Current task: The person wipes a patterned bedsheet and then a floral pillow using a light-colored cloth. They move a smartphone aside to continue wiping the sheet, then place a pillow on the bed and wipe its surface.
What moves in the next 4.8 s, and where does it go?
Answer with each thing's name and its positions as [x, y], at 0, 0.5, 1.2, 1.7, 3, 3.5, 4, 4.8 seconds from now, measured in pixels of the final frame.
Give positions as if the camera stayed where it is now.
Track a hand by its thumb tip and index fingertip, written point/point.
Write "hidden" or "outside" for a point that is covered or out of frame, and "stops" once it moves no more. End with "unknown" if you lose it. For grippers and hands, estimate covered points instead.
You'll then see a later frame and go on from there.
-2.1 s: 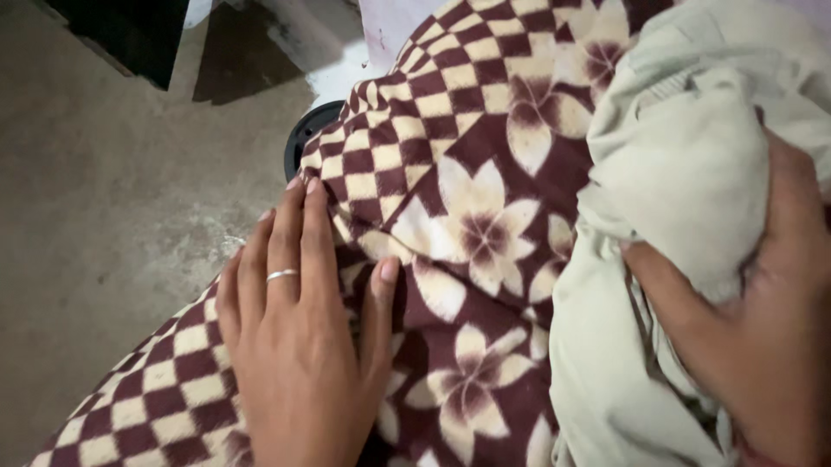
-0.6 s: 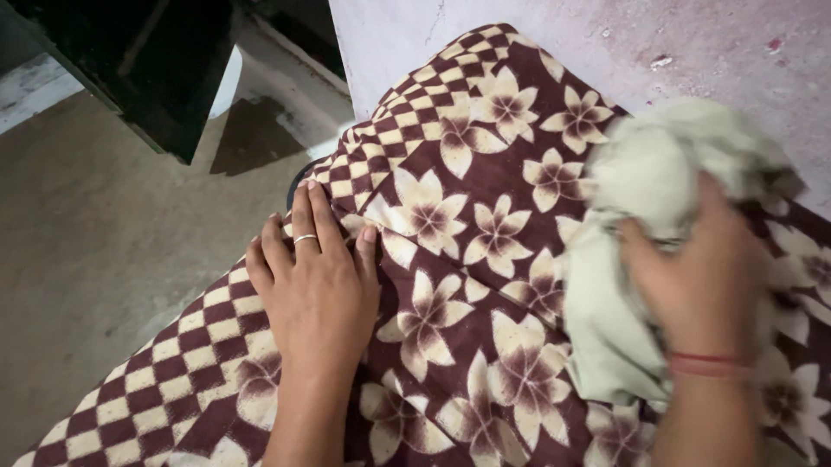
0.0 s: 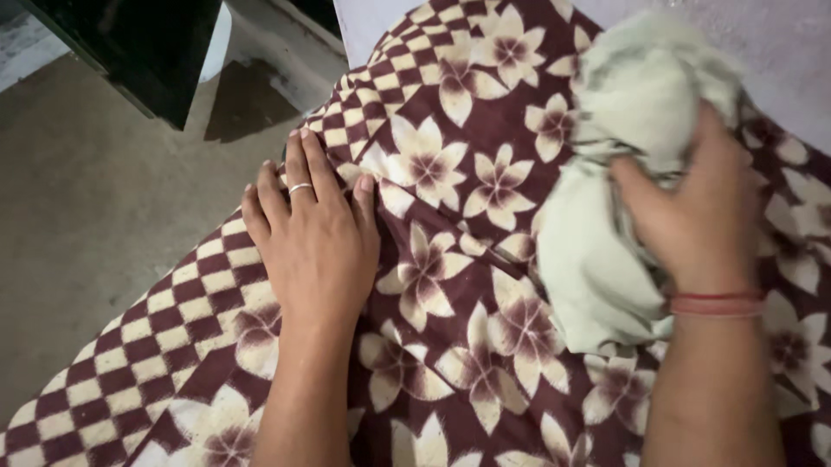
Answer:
pale green cloth: [630, 175] [573, 191] [603, 195] [606, 171] [601, 228] [705, 248] [551, 234] [692, 265]
left hand: [363, 178]/[300, 136] [377, 178]/[319, 135] [388, 174]/[329, 131] [315, 218]/[266, 181] [396, 265]/[359, 178] [392, 260]/[365, 183] [393, 258]/[370, 186] [395, 253]/[374, 181]
right hand: [613, 165]/[666, 99] [540, 173]/[562, 94] [591, 154]/[605, 91] [629, 164]/[644, 92] [559, 225]/[619, 166] [709, 225]/[786, 179] [575, 220]/[608, 159] [795, 223]/outside

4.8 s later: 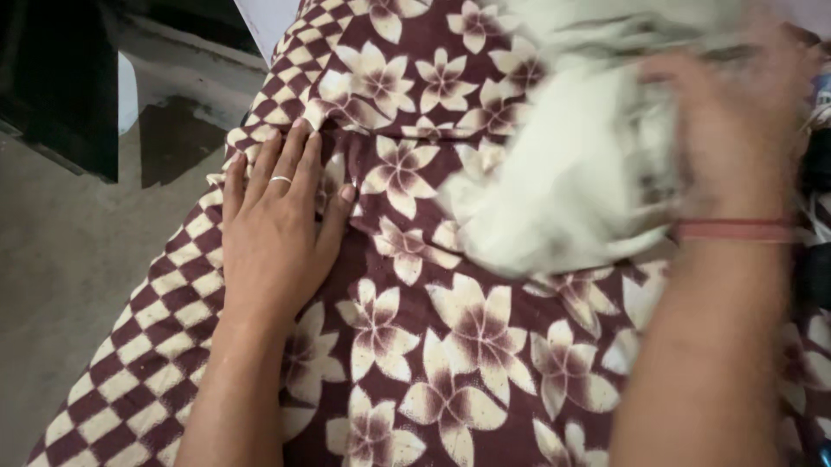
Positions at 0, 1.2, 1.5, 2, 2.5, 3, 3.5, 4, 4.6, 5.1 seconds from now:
pale green cloth: [591, 130] [543, 127] [443, 166] [566, 149] [552, 165] [386, 171] [396, 183] [491, 199] [448, 215] [455, 219]
left hand: [346, 190]/[310, 131] [361, 184]/[327, 129] [357, 191]/[330, 130] [360, 185]/[329, 131] [358, 186]/[327, 132] [346, 189]/[330, 144] [358, 193]/[337, 150] [434, 190]/[394, 110] [448, 247]/[402, 117] [441, 265]/[430, 199]
right hand: [646, 63]/outside [535, 108]/[584, 50] [450, 118]/[482, 30] [554, 107]/[600, 62] [568, 135]/[572, 95] [371, 166]/[396, 119] [411, 219]/[438, 181] [483, 185]/[509, 132] [585, 237]/[643, 199] [566, 327]/[579, 263]

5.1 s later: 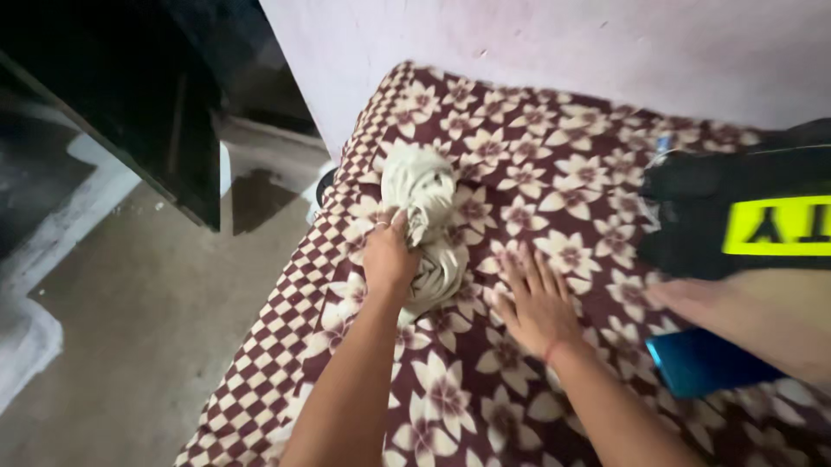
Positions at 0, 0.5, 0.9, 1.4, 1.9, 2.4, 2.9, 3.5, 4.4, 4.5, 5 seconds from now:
pale green cloth: [425, 227] [486, 259] [416, 221] [412, 221] [512, 268] [484, 245] [494, 236] [544, 183] [580, 165] [572, 166] [444, 190]
left hand: [413, 252]/[404, 213] [509, 324]/[498, 244] [404, 232]/[396, 203] [391, 264]/[388, 235] [460, 275]/[498, 250] [421, 283]/[416, 251] [341, 275]/[292, 253] [339, 273]/[287, 252] [336, 279]/[288, 257] stops
right hand: [497, 292]/[507, 252] [544, 311]/[562, 264] [550, 291]/[565, 271] [553, 289]/[567, 270] [551, 295]/[571, 266] [555, 288]/[571, 260] [582, 250]/[606, 230] [573, 164]/[589, 139] [618, 121]/[644, 105] [591, 142]/[651, 105] [452, 181]/[456, 139]

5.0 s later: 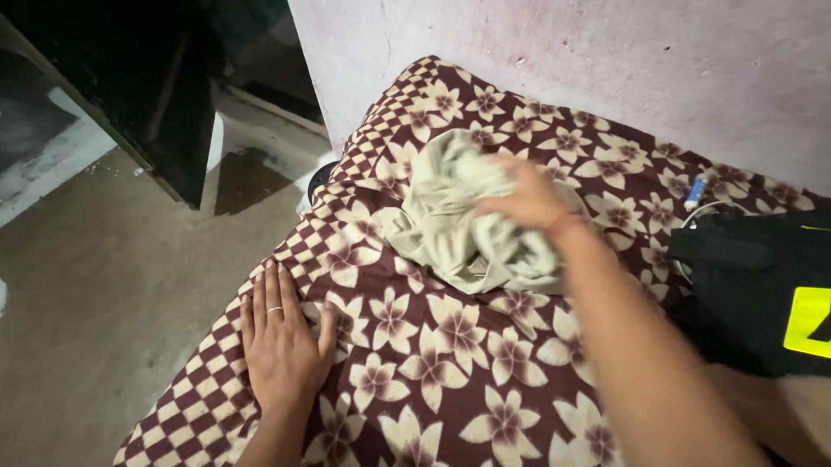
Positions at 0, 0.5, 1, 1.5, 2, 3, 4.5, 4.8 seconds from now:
pale green cloth: [467, 218] [521, 207] [394, 317] [490, 296] [316, 462] [509, 270] [514, 308] [501, 300]
left hand: [327, 303]/[275, 266] [334, 308]/[283, 270] [326, 312]/[282, 274] [321, 357]/[276, 315] outside/[174, 436] outside/[110, 462] [311, 321]/[275, 304] [375, 348]/[318, 335]
right hand: [480, 212]/[492, 164] [508, 193]/[537, 132] [375, 318]/[353, 267] [510, 338]/[506, 284] outside/[307, 442] [534, 279]/[520, 235] [518, 290]/[528, 256] [512, 277]/[519, 244]

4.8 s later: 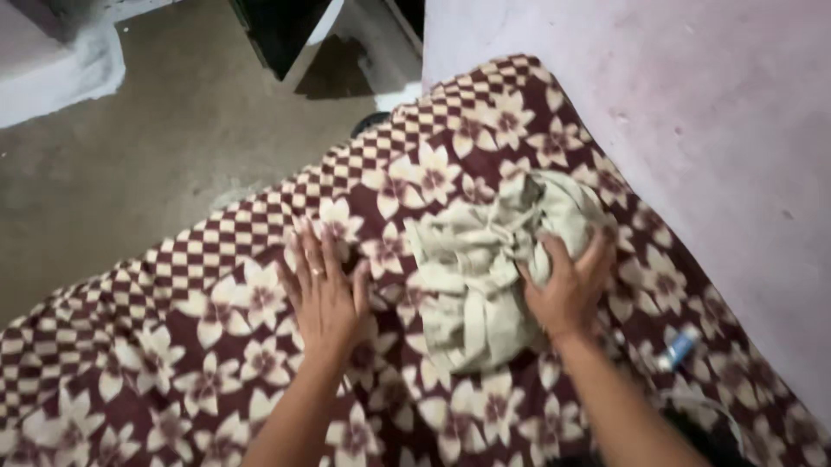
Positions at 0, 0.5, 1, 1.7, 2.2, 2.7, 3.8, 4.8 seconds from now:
pale green cloth: [500, 270] [457, 310] [543, 258] [561, 252] [680, 248] [540, 305] [485, 338] [462, 319]
left hand: [360, 259]/[316, 224] [358, 306]/[309, 269] [361, 308]/[316, 270] [355, 303]/[316, 267] stops
right hand: [521, 255]/[545, 227] [485, 347]/[456, 317] [519, 337]/[526, 316] [552, 325]/[555, 330] [715, 303]/[720, 292] [493, 361]/[502, 261] [482, 424]/[464, 329] [501, 365]/[475, 323]

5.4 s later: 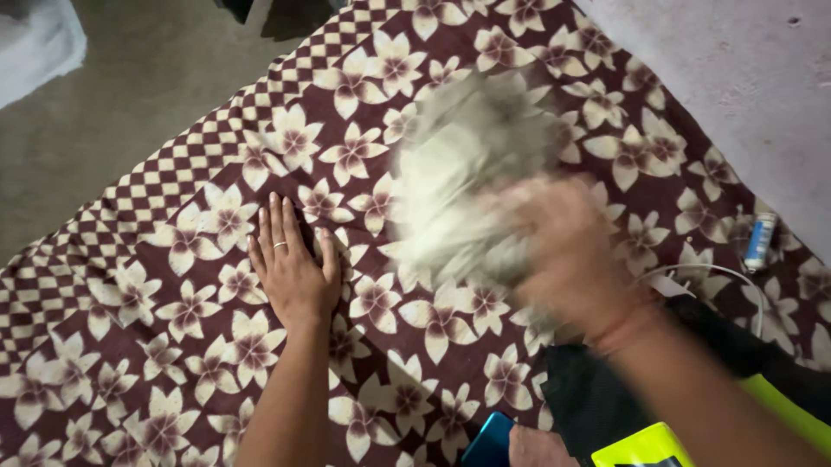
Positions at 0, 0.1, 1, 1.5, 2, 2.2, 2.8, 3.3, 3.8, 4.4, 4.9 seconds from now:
pale green cloth: [474, 182] [395, 271] [491, 218] [591, 151] [576, 165] [587, 163] [654, 168] [494, 201] [583, 190] stops
right hand: [483, 285]/[493, 272] [444, 315]/[397, 294] [548, 271]/[528, 214] [607, 213]/[618, 162] [604, 212]/[605, 148] [614, 212]/[614, 144] [697, 210]/[698, 157] [546, 225]/[501, 208] [690, 182]/[684, 142] [744, 244]/[735, 213] [739, 241]/[746, 226]

